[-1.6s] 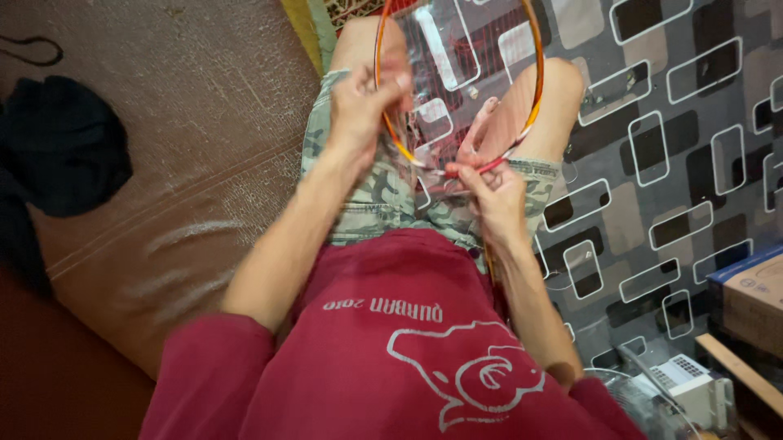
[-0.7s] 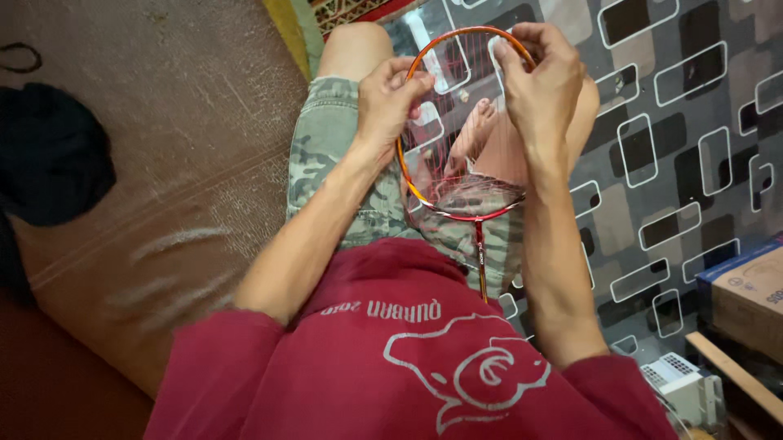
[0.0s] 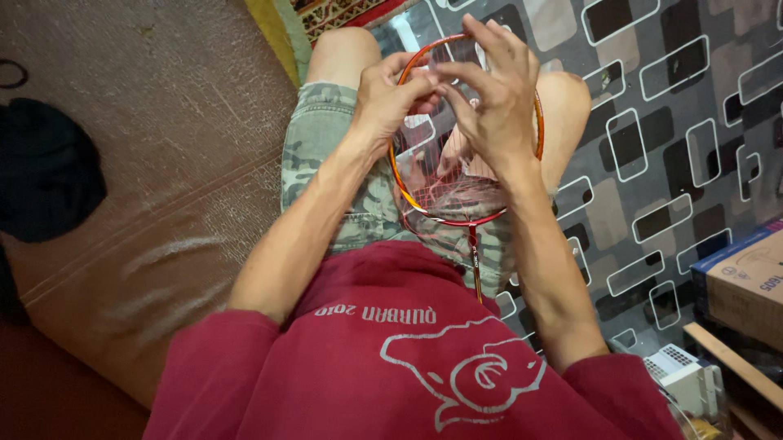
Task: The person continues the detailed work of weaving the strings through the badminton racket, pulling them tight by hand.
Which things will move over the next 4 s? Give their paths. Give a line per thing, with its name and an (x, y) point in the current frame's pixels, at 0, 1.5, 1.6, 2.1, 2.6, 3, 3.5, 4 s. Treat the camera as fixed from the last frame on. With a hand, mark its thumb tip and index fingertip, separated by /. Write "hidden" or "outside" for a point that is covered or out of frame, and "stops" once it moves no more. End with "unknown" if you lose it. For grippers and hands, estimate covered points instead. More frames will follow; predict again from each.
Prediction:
orange and red badminton racket: (466, 159) (463, 162) (464, 161) (460, 164) (462, 165) (459, 164) (454, 168) (451, 170)
thin red racket string: (437, 92) (439, 97) (449, 97) (458, 98) (466, 91) (470, 89) (470, 101) (482, 101)
left hand: (438, 78)/(434, 63) (439, 79)/(426, 61) (438, 77)/(425, 57) (448, 77)/(447, 53) (462, 73)/(465, 47) (467, 77)/(477, 56) (464, 90)/(485, 65) (468, 96)/(476, 75)
right hand: (439, 81)/(442, 68) (470, 63)/(470, 64) (494, 60)/(493, 62) (493, 65)/(492, 64) (483, 76)/(483, 70) (485, 73)/(484, 74) (484, 90)/(489, 80) (512, 83)/(505, 80)

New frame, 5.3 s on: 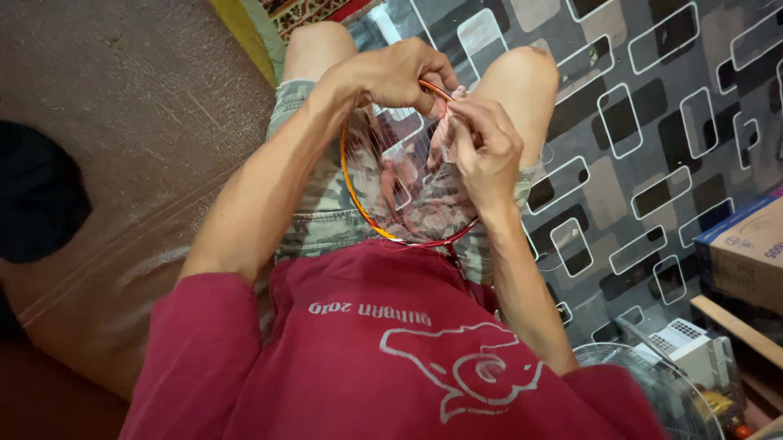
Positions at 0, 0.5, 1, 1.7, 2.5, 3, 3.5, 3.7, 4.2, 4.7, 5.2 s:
orange and red badminton racket: (416, 185) (400, 176) (381, 138) (378, 132) stops
thin red racket string: (448, 112) hidden hidden (437, 135) stops
left hand: (433, 115)/(453, 95) (435, 90)/(432, 86) (453, 109)/(448, 96) (422, 123)/(426, 127) (432, 120)/(430, 128) (433, 121)/(431, 127) (436, 119)/(433, 124) (437, 117)/(434, 124) (434, 117)/(430, 119) stops
right hand: (456, 116)/(450, 105) (468, 142)/(459, 120) (457, 146)/(456, 128) (454, 127)/(452, 106) (461, 129)/(457, 109) stops

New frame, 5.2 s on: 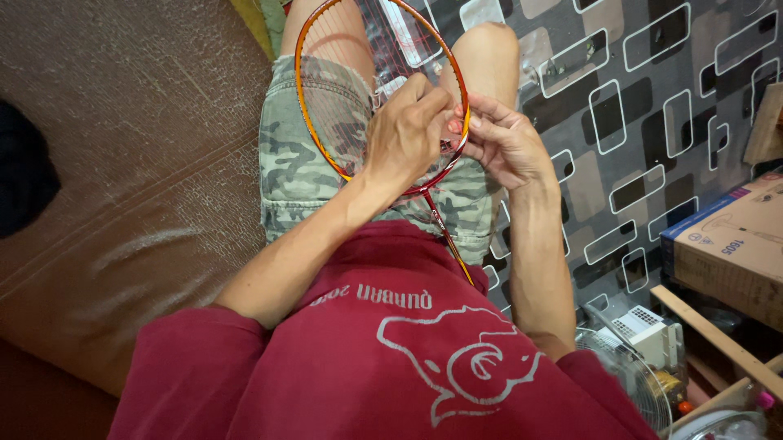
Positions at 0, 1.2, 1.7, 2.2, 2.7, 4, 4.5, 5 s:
orange and red badminton racket: (389, 119) (411, 115) (404, 114) (464, 158) (503, 191) (574, 271) (463, 168) (472, 199)
thin red racket string: (451, 131) (496, 117) (597, 130) (598, 156) (601, 205) hidden hidden hidden
left hand: (443, 111)/(440, 112) (327, 77)/(321, 54) (312, 70)/(319, 43) (370, 102)/(373, 66) (361, 159)/(354, 100) (441, 223)/(449, 148) (285, 147)/(272, 48) (332, 195)/(310, 111)
right hand: (470, 126)/(468, 100) (512, 119)/(507, 129) (769, 178)/(743, 163) (653, 194)/(676, 155) (606, 215)/(608, 218) (623, 207)/(627, 213) unknown

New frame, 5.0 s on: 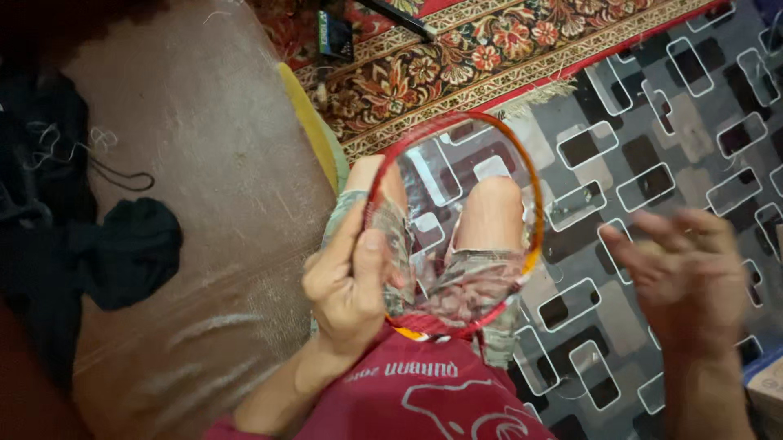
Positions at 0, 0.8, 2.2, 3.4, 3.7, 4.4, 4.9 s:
orange and red badminton racket: (455, 244) (408, 214) (434, 207) (424, 220) (443, 207) (444, 215) (417, 220)
thin red racket string: hidden hidden hidden hidden (546, 285) (526, 261) (520, 243)
left hand: (374, 237)/(367, 196) (313, 194)/(320, 163) (358, 193)/(362, 164) (336, 209)/(334, 182) (371, 184)/(372, 155) (379, 181)/(385, 163) (353, 192)/(348, 168)
right hand: (691, 269)/(670, 221) (685, 281)/(681, 281) (715, 342)/(750, 361) unknown

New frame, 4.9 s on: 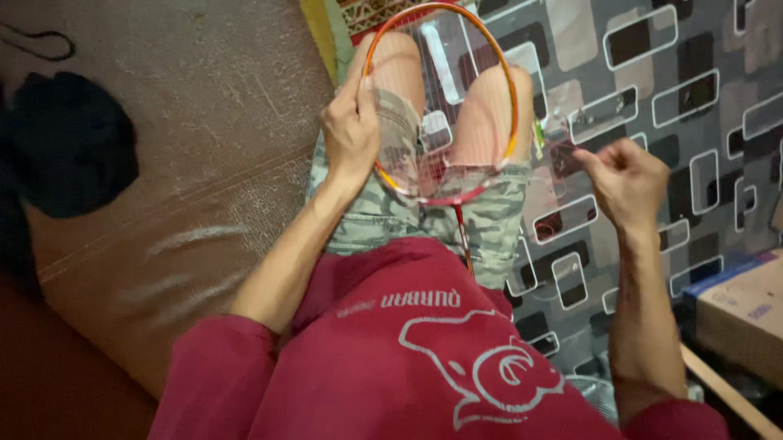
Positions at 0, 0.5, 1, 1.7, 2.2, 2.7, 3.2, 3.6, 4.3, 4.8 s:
orange and red badminton racket: (443, 130) (441, 122) (440, 122) (449, 125) (452, 123) (455, 124) (437, 135) (455, 115) (420, 98) (391, 93)
thin red racket string: (557, 165) (561, 167) (579, 167) (553, 200) (548, 190) (541, 177) (520, 165) (549, 134) (439, 199) (383, 184)
left hand: (362, 83)/(356, 45) (366, 72)/(373, 59) (367, 72)/(377, 57) (372, 76)/(380, 59) (375, 81)/(380, 64) (386, 80)/(386, 68) (448, 149)/(407, 58) (474, 126)/(424, 43) (373, 73)/(339, 36) (301, 137)/(312, 148)
right hand: (577, 152)/(603, 173) (580, 163)/(587, 167) (651, 177)/(630, 204) (558, 270)/(556, 270) (613, 110)/(589, 163) (510, 181)/(526, 134) (490, 178)/(522, 161) (509, 190)/(557, 168) (473, 222)/(479, 242) (459, 203)/(455, 210)

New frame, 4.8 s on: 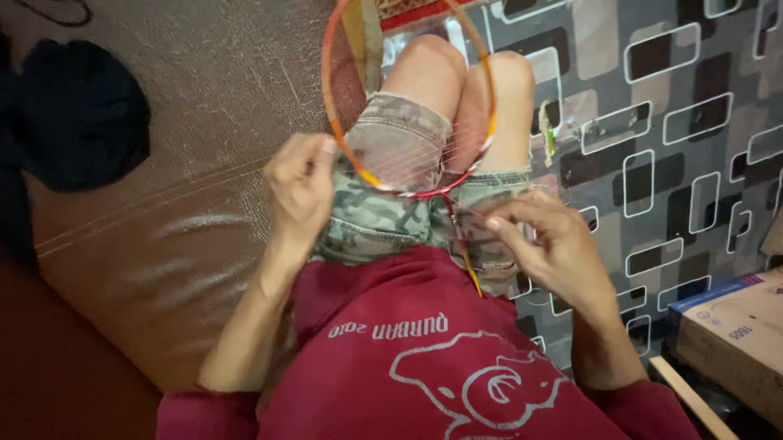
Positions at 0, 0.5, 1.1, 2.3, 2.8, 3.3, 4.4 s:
thin red racket string: (410, 196) (459, 183) (334, 169) (313, 174) (318, 167) (305, 173) (292, 167)
left hand: (330, 140)/(339, 152) (467, 230)/(460, 167) (279, 192)/(292, 172) (257, 180)/(280, 176) (428, 225)/(430, 176) (89, 180)/(88, 157) (48, 177)/(71, 199)
right hand: (486, 222)/(481, 228) (451, 201)/(450, 210) (528, 199)/(519, 198) (506, 185)/(498, 180) (432, 208)/(434, 207) (541, 196)/(543, 196) (545, 197)/(543, 199)

